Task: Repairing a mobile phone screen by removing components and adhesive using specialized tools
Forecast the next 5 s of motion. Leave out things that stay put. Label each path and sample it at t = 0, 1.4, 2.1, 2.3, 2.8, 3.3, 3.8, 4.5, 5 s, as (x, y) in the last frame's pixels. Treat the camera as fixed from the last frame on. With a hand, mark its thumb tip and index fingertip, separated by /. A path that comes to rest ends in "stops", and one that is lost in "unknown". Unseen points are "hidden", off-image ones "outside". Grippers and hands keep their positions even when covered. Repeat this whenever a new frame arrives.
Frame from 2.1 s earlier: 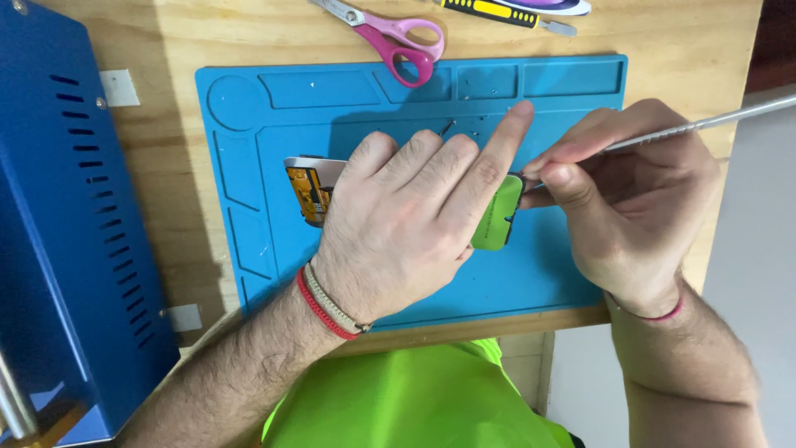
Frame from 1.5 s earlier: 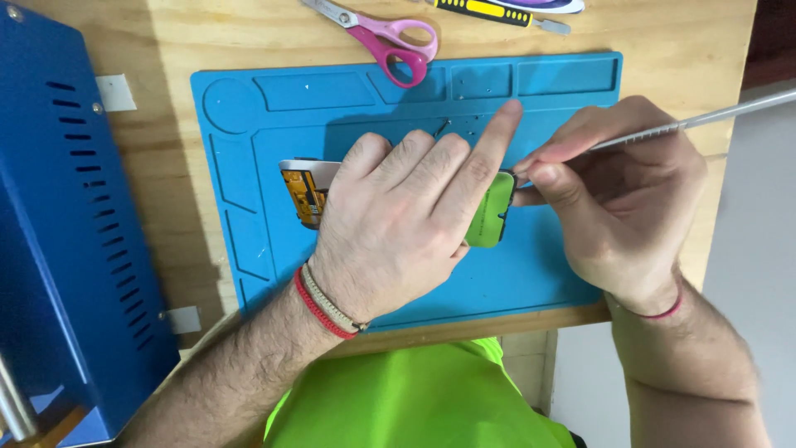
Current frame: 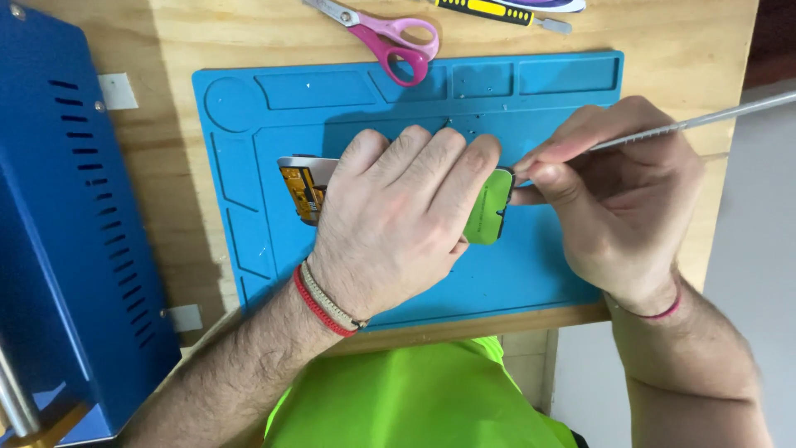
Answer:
metal scalpel: (674, 127) (678, 120) (669, 125) (666, 122) (668, 122) (668, 122) (643, 109) (651, 105) (660, 116)
left hand: (448, 182)/(480, 151) (442, 205)/(482, 149) (446, 187)/(480, 148) (445, 191)/(480, 146) (439, 194)/(476, 143) (441, 216)/(479, 146) (452, 198)/(471, 150) (430, 216)/(475, 146) (433, 212)/(477, 144)
right hand: (534, 162)/(548, 156) (539, 157)/(558, 149) (530, 161)/(543, 157) (530, 159)/(544, 156) (531, 158)/(544, 152) (529, 154)/(541, 151) (519, 160)/(530, 153) (524, 155)/(536, 144) (523, 157)/(543, 147)

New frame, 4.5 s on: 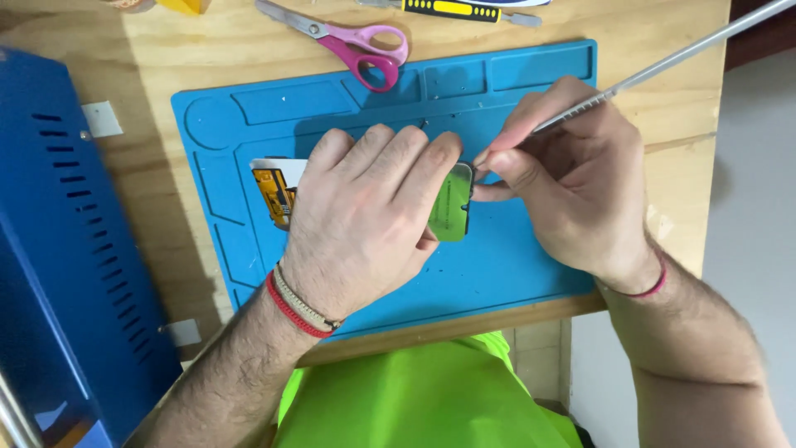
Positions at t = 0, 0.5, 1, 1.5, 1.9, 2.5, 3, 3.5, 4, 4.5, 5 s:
metal scalpel: (609, 95) (619, 104) (611, 109) (613, 112) (612, 107) (617, 111) (615, 111) (619, 110) (615, 115) (615, 114) (622, 107)
left hand: (409, 218)/(444, 147) (411, 215)/(445, 145) (414, 214)/(442, 144) (427, 208)/(443, 146) (427, 220)/(443, 144) (429, 227)/(441, 147) (425, 226)/(439, 142) (425, 224)/(437, 142) (430, 224)/(441, 143) (430, 221)/(441, 144) (433, 214)/(440, 151)

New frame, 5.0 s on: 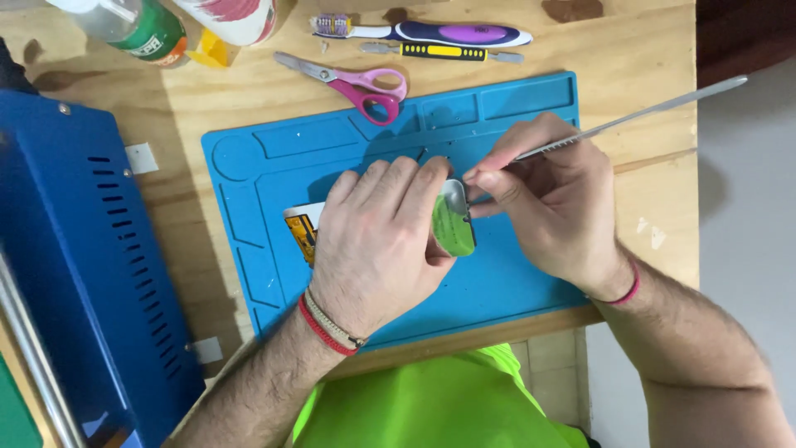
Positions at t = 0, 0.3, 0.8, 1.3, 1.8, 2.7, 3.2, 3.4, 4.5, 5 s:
metal scalpel: (595, 132) (590, 126) (593, 132) (584, 131) (593, 139) (585, 133) (587, 130) (592, 131) (587, 131) (600, 117)
left hand: (436, 231)/(439, 174) (442, 236)/(442, 172) (442, 229)/(441, 172) (446, 233)/(441, 173) (451, 235)/(442, 175) (448, 233)/(441, 175) (446, 230)/(443, 174) (446, 225)/(444, 173) (451, 226)/(444, 175) (420, 218)/(428, 162)

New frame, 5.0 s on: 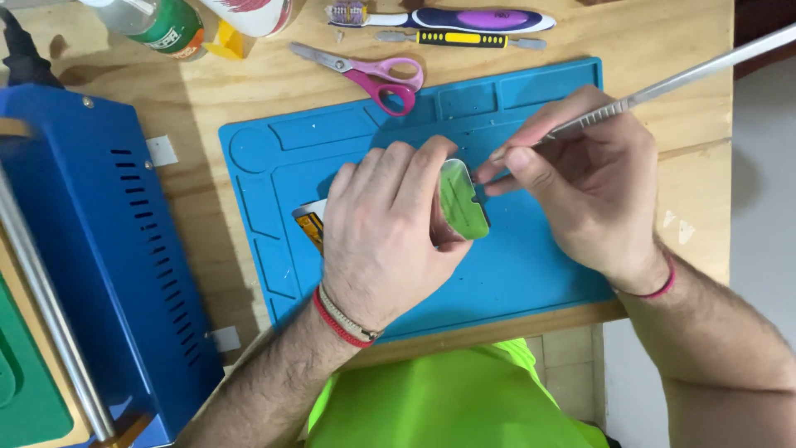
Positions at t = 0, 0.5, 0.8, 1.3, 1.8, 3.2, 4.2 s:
phone screen panel with orange flex cable: (394, 214) (405, 223) (397, 226) (407, 234) (390, 221) (391, 223) (396, 221)
metal scalpel: (628, 103) (613, 211) (584, 258) (577, 201) (567, 202) (562, 197) (608, 170)
left hand: (435, 210)/(444, 153) (467, 233)/(461, 145) (461, 233)/(453, 145) (465, 252)/(462, 178) (430, 213)/(449, 150) (444, 229)/(451, 154) (451, 228)/(448, 147)
right hand: (508, 155)/(518, 144) (499, 178)/(493, 185) (517, 199)/(491, 197) (516, 141)/(496, 154) (495, 193)/(484, 193) (483, 179)/(486, 182) (544, 134)/(531, 177)

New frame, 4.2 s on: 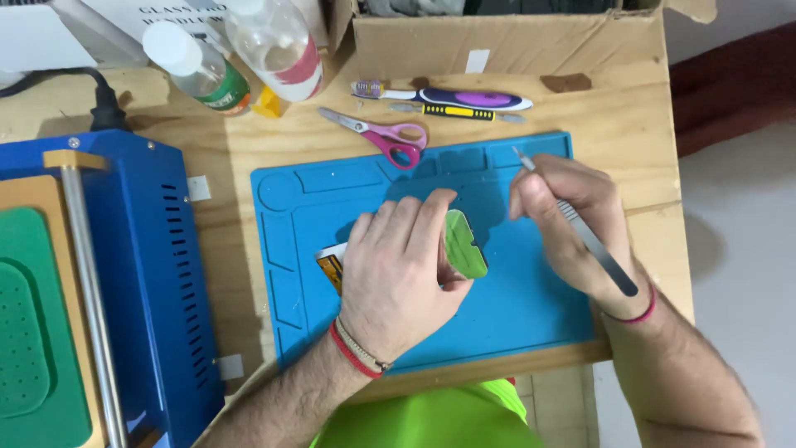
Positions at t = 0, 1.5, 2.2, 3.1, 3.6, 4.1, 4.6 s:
phone screen panel with orange flex cable: (403, 255) (409, 212) (425, 223) (428, 227) (415, 222) (410, 218) (401, 217)
metal scalpel: (572, 218) (542, 210) (564, 175) (557, 176) (547, 182) (537, 185) (521, 189)
left hand: (449, 263)/(448, 196) (419, 186)/(417, 164) (440, 197)/(434, 172) (450, 207)/(435, 179) (431, 199)/(419, 162) (423, 191)/(409, 170) (412, 189)/(400, 169)
right hand: (522, 189)/(515, 223) (494, 198)/(494, 188) (530, 188)/(512, 171) (489, 201)/(500, 200) (479, 216)/(486, 214) (467, 226)/(475, 225) (458, 235)/(470, 228)

